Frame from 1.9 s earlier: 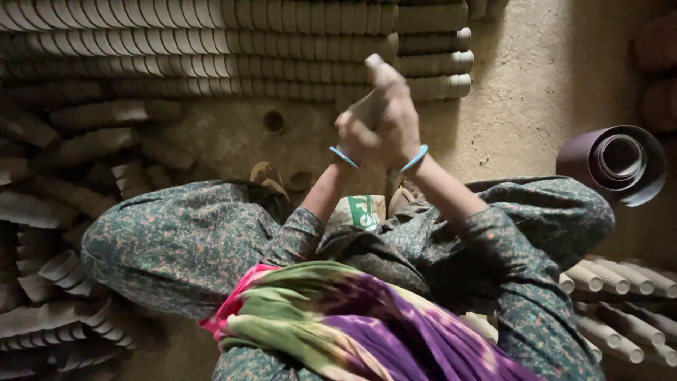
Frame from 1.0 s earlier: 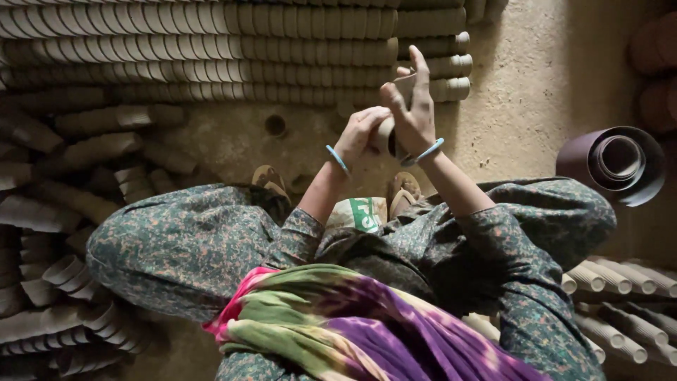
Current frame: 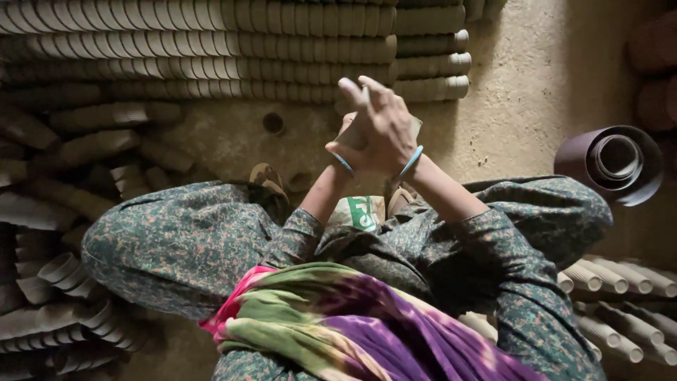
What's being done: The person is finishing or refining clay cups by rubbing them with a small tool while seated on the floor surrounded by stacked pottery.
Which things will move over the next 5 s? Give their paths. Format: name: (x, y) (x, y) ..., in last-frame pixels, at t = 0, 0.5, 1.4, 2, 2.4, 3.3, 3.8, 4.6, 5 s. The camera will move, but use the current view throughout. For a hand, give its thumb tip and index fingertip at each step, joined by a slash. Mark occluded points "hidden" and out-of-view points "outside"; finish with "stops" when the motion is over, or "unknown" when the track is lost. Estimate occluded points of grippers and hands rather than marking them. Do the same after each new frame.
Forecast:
flat grey sanding block: (379, 123) (417, 116) (397, 98) (381, 103) (402, 89) (382, 158) (422, 120) (418, 122) (422, 128)
small clay cup: (354, 132) (374, 121) (392, 138) (376, 137) (380, 138) (371, 118) (339, 91) (350, 105) (350, 105)
left hand: (355, 95)/(376, 87) (364, 96)/(379, 105) (384, 114)/(392, 116) (382, 109)/(393, 109) (376, 111)/(386, 125) (372, 100)/(381, 105) (348, 89)/(333, 70) (290, 122)/(278, 108) (294, 119)/(287, 116)
right hand: (332, 148)/(349, 81) (409, 67)/(405, 70) (379, 87)/(387, 75) (358, 111)/(390, 50) (384, 74)/(410, 48) (406, 92)/(385, 107) (454, 68)/(433, 60) (443, 73)/(425, 64) (444, 77)/(426, 72)

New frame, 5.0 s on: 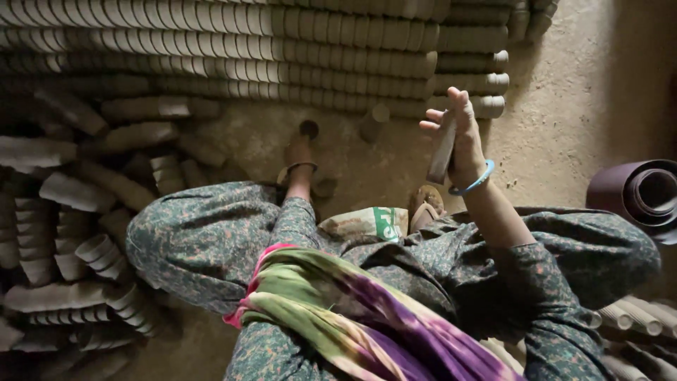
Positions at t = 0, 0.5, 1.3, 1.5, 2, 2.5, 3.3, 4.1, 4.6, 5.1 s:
flat grey sanding block: (442, 146) (435, 150) (404, 136) (399, 103) (382, 134) (374, 128) (389, 131) (405, 87) (402, 103) (409, 96)
small clay cup: (309, 130) (308, 138) (367, 163) (392, 153) (379, 153) (375, 144) hidden (392, 161) (377, 150) (391, 163)
left hand: (313, 126)/(306, 122) (317, 111)/(315, 111) (386, 113)/(403, 111) (393, 132)/(400, 126) (382, 119)/(396, 112) (392, 122)/(399, 126) (398, 117)/(397, 94) (387, 119)/(389, 126) (371, 102)/(389, 110) (401, 128)/(397, 133)
right hand: (469, 97)/(450, 90) (456, 102)/(439, 96) (354, 170)/(352, 108) (381, 97)/(392, 64) (350, 156)/(356, 90) (345, 141)/(372, 76) (343, 154)/(356, 79) (384, 79)/(422, 36) (382, 98)/(418, 47) (395, 82)/(413, 61)

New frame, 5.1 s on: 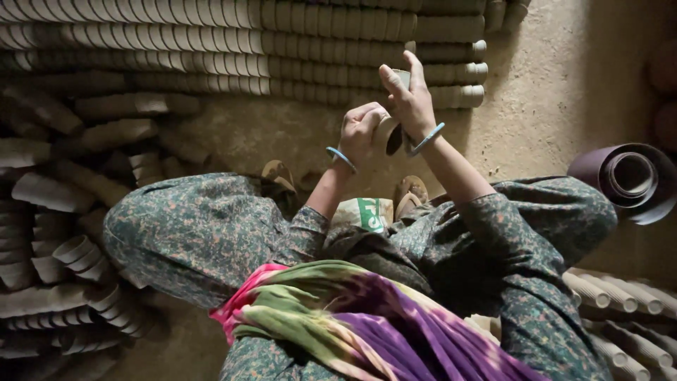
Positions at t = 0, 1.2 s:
flat grey sanding block: (401, 87) (393, 121)
left hand: (394, 118)/(389, 123) (384, 124)/(387, 102)
right hand: (386, 73)/(404, 52) (328, 159)/(328, 99)

